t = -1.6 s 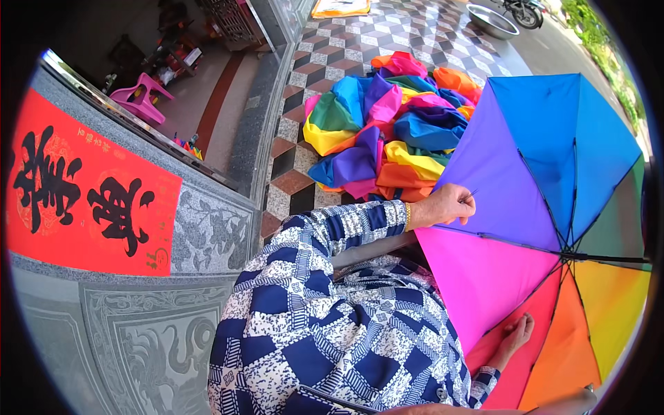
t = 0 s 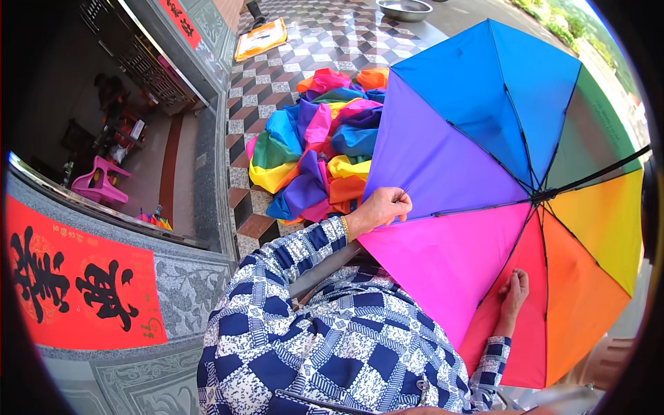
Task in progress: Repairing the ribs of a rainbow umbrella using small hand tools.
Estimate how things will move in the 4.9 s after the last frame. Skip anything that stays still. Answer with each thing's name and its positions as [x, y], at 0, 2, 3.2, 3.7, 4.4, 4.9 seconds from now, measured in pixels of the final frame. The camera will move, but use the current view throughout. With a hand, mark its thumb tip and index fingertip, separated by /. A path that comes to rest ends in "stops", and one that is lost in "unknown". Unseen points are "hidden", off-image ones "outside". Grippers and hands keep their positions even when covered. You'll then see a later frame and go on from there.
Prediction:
rainbow folding umbrella: [536, 198] [531, 198] [533, 208] [541, 211] [546, 192] [572, 86]
black thread snips: hidden hidden [417, 207] [490, 181] [573, 220] hidden
left hand: [410, 206]/[408, 209] [411, 208]/[409, 210] [414, 211]/[409, 208] [504, 192]/[494, 199] [580, 191]/[582, 196] [632, 211]/[621, 223]

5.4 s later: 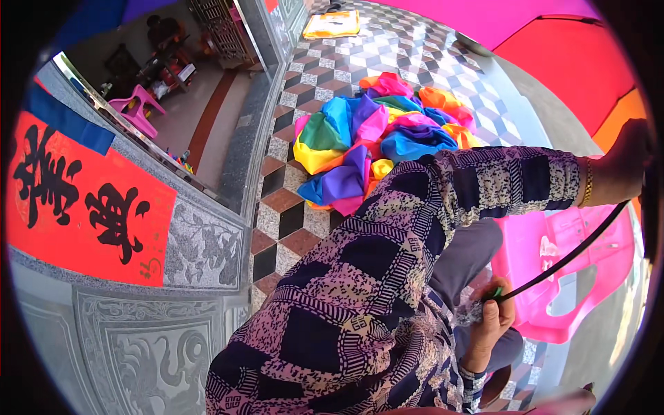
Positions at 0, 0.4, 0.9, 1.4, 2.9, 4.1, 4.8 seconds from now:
rainbow folding umbrella: [617, 114] hidden [634, 149] [593, 190] [558, 224] [214, 170] [214, 170]
right hand: [503, 304]/[501, 280] [482, 313]/[482, 298] [531, 306]/[523, 293] [604, 327]/[604, 319] [587, 204]/[579, 201] [509, 365]/[504, 366] [546, 268]/[542, 268]

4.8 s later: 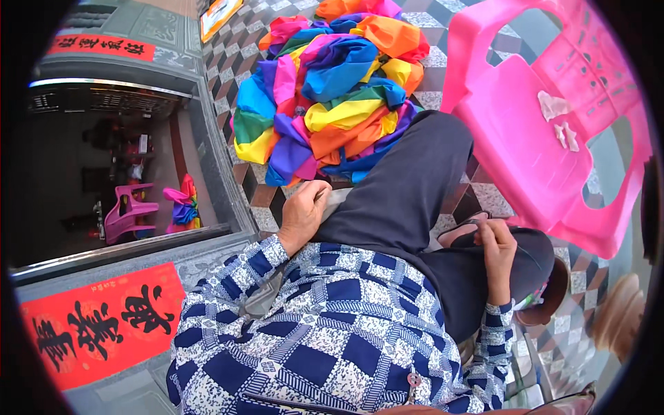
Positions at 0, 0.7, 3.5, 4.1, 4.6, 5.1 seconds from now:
rainbow folding umbrella: [351, 117] [354, 123] [579, 150] [588, 148] [506, 103] [496, 115]
left hand: [328, 192]/[325, 189] [340, 136]/[335, 137] unknown
right hand: [489, 223]/[484, 222] [489, 224]/[484, 224] [330, 158]/[320, 153] [399, 207]/[380, 201] [407, 247]/[393, 240] [449, 248]/[443, 246]

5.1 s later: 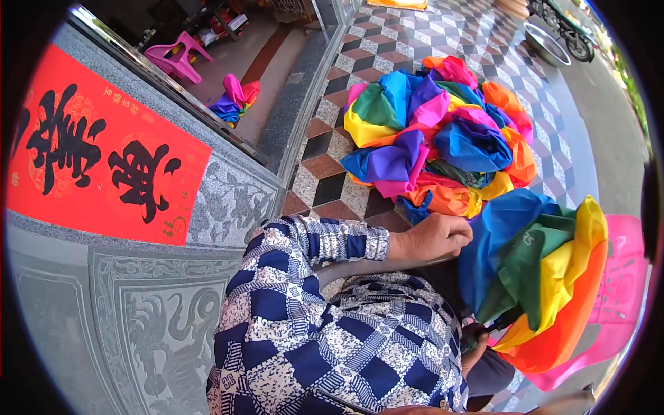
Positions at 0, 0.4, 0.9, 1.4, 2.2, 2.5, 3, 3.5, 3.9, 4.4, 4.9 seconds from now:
rainbow folding umbrella: [534, 272] [530, 281] [530, 282] [534, 282] [530, 302] [524, 294] [512, 288] [508, 302] [527, 349] [496, 311] [495, 326]
black thread snips: hidden hidden hidden [538, 181] hidden hidden hidden hidden [497, 249] hidden hidden
left hand: [465, 243]/[467, 240] [461, 257]/[459, 257] [460, 257]/[459, 257] [569, 205]/[584, 209] [541, 216]/[545, 224] [514, 246]/[515, 255] [501, 238]/[499, 243] [509, 238]/[504, 238] [529, 241]/[523, 238] [547, 232]/[539, 225] [538, 269]/[532, 253]
right hand: [482, 332]/[475, 328] [483, 331]/[471, 328] [479, 333]/[471, 326] [489, 333]/[479, 327] [482, 339]/[490, 333] [477, 344]/[480, 335] [463, 357]/[467, 343] [469, 362]/[468, 341] [494, 371]/[497, 371] [475, 355]/[485, 350] [461, 354]/[469, 342]

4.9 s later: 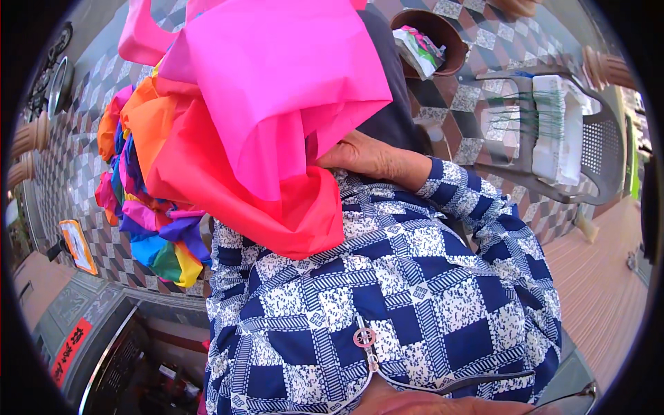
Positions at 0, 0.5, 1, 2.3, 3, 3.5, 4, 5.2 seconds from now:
rainbow folding umbrella: [265, 119] [149, 115] hidden hidden outside [237, 27] [245, 47] [200, 11]
black thread snips: hidden hidden [144, 110] hidden hidden hidden [271, 74] [190, 60]
left hand: [169, 107]/[163, 119] [118, 150]/[113, 150] [150, 86]/[163, 76] unknown
right hand: [315, 163]/[299, 150] [305, 193]/[297, 169] [284, 112]/[285, 77] [300, 281]/[257, 234] [296, 135]/[285, 117] [404, 82]/[393, 76] [402, 87]/[392, 79] [262, 12]/[249, 7]

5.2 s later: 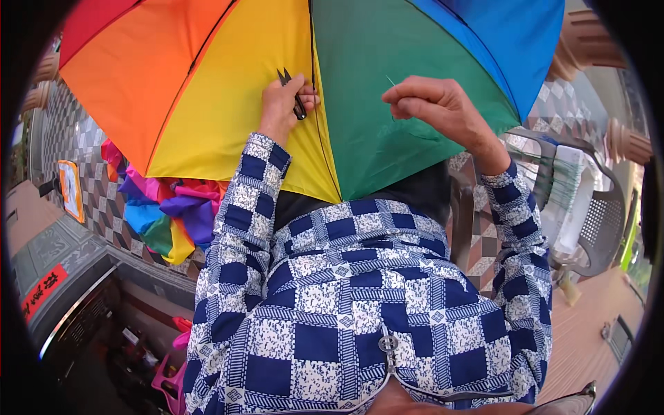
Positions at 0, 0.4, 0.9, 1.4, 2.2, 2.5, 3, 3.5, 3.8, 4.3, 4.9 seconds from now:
rainbow folding umbrella: [309, 47] [319, 38] [319, 44] [318, 52] [313, 66] [317, 71] [317, 81] stops
sewing needle with thread: [391, 82] [349, 61] [335, 69] [328, 77] hidden hidden [320, 96] [317, 103] [321, 92] stops
left hand: [303, 76]/[304, 83] [312, 72]/[314, 72] [312, 75]/[312, 74] [310, 77]/[310, 77] [300, 76]/[303, 80] [297, 83]/[303, 85] [300, 90]/[305, 92] [309, 90]/[311, 94] [314, 93]/[316, 97] [307, 94]/[309, 96] [308, 99]/[308, 99]
right hand: [403, 111]/[389, 95] [360, 74]/[356, 77] [346, 75]/[346, 73] [339, 77]/[336, 76] [314, 89]/[326, 89] [318, 90]/[327, 92] [324, 98]/[327, 96] [324, 103]/[325, 100] [328, 84]/[330, 79] [382, 52]/[376, 60] [334, 96]/[333, 92]

